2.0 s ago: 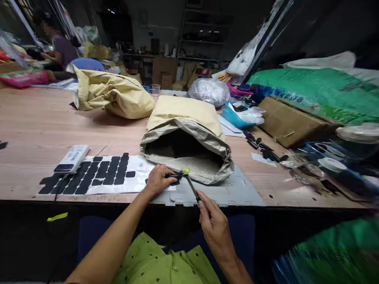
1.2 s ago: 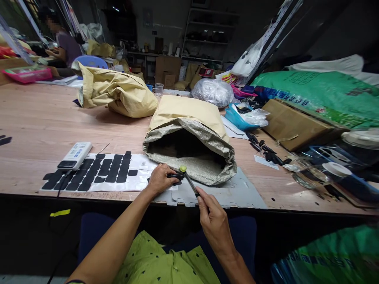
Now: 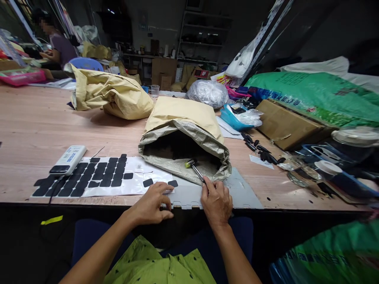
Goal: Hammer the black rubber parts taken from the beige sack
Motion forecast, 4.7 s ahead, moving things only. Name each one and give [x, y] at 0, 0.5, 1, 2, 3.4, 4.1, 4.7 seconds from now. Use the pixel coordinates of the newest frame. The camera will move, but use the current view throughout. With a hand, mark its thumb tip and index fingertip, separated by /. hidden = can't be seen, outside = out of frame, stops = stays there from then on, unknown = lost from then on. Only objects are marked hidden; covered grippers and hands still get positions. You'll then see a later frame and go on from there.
small hammer with yellow-green tip: [198, 174] [197, 173] [197, 173] [197, 184] [198, 175] stops
black rubber part: hidden hidden hidden [170, 181] [168, 172] [161, 214] hidden
left hand: [171, 217]/[170, 215] [175, 155]/[172, 155] [173, 154]/[171, 155] [170, 183]/[171, 179] [164, 169]/[166, 181] [166, 224]/[166, 218] [177, 161]/[177, 163]
right hand: [206, 185]/[205, 177] [206, 184]/[204, 176] [206, 185]/[205, 177] [204, 198]/[200, 190] [205, 186]/[206, 180] stops

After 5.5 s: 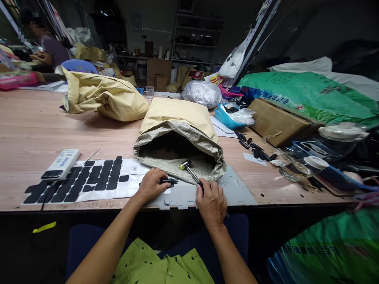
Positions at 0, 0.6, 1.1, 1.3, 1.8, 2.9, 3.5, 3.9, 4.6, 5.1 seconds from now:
small hammer with yellow-green tip: [194, 175] [186, 187] [183, 190] [180, 188] [193, 173] [193, 174] [193, 173] [193, 173] [194, 173] [184, 187]
left hand: [168, 184]/[166, 180] [166, 182]/[167, 178] [166, 182]/[167, 178] [167, 182]/[167, 179] [166, 182]/[167, 177] [163, 229]/[162, 222] [182, 151]/[180, 154] [186, 151]/[182, 149] [170, 182]/[170, 178] [168, 181]/[170, 177]
right hand: [200, 186]/[200, 179] [194, 200]/[191, 191] [190, 203]/[187, 193] [187, 202]/[183, 192] [201, 183]/[201, 177] [201, 184]/[201, 178] [201, 184]/[200, 178] [201, 184]/[201, 178] [202, 183]/[201, 177] [192, 201]/[188, 192]

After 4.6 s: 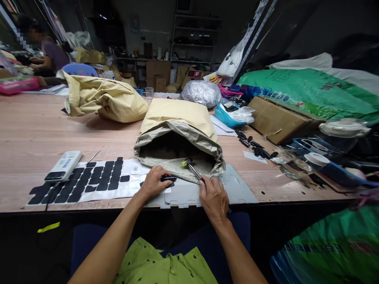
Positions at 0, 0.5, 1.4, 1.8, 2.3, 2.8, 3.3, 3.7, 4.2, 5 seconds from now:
small hammer with yellow-green tip: [195, 172] [185, 186] [189, 175] [191, 174] [191, 173] [191, 173] [191, 173] [191, 174] [191, 178] [177, 187]
black rubber part: [168, 179] [168, 177] [168, 178] [169, 175] [171, 205] hidden hidden hidden hidden hidden
black rubber part: hidden hidden hidden hidden hidden hidden hidden [170, 172] [167, 178] [166, 179]
left hand: [171, 181]/[171, 177] [169, 180]/[171, 177] [169, 179]/[170, 178] [166, 170]/[166, 180] [168, 202]/[167, 205] [171, 197]/[169, 195] [181, 155]/[177, 153] [169, 175]/[168, 173] [166, 180]/[167, 177] [167, 181]/[168, 178]
right hand: [203, 182]/[202, 176] [193, 200]/[189, 191] [197, 187]/[194, 181] [198, 184]/[199, 178] [198, 184]/[198, 178] [199, 184]/[199, 177] [199, 184]/[198, 177] [198, 184]/[198, 177] [199, 190]/[196, 184] [185, 198]/[181, 191]

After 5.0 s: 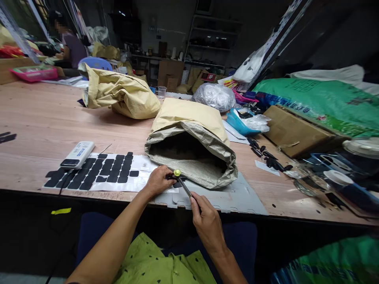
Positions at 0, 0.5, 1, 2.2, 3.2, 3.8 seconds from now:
small hammer with yellow-green tip: [185, 187] [198, 172] [198, 173] [198, 173] [201, 178] [197, 188]
black rubber part: [174, 177] [176, 179] [173, 207] hidden hidden hidden
left hand: [174, 180]/[175, 177] [175, 181]/[174, 178] [172, 213]/[174, 208] [168, 152]/[167, 150] [176, 180]/[178, 176] [177, 180]/[180, 176]
right hand: [193, 199]/[189, 192] [205, 181]/[206, 176] [205, 182]/[205, 177] [205, 182]/[205, 177] [207, 188]/[203, 187] [202, 199]/[200, 195]

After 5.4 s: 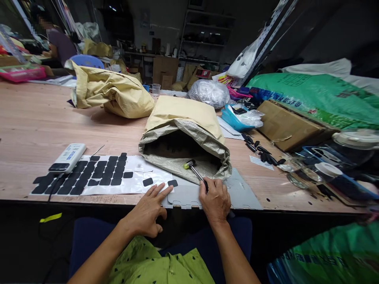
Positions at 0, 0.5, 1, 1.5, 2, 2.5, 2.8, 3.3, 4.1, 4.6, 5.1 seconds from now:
small hammer with yellow-green tip: [197, 174] [197, 174] [196, 174] [197, 174] [190, 185] [185, 186] [193, 175] [197, 174] stops
right hand: [204, 182]/[204, 179] [203, 182]/[204, 179] [203, 181]/[204, 179] [203, 180]/[204, 181] [197, 195]/[193, 187] [190, 195]/[186, 185] [199, 184]/[196, 177] [203, 180]/[202, 176] stops

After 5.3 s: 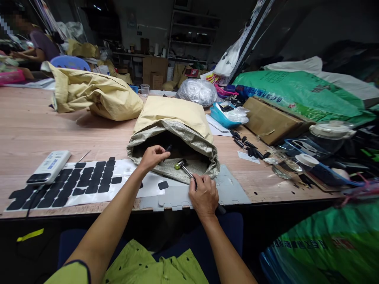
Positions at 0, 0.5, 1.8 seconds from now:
black rubber part: [167, 151] [163, 182] [163, 182]
left hand: [170, 154]/[166, 156] [164, 184]/[164, 181] [164, 185]/[164, 181]

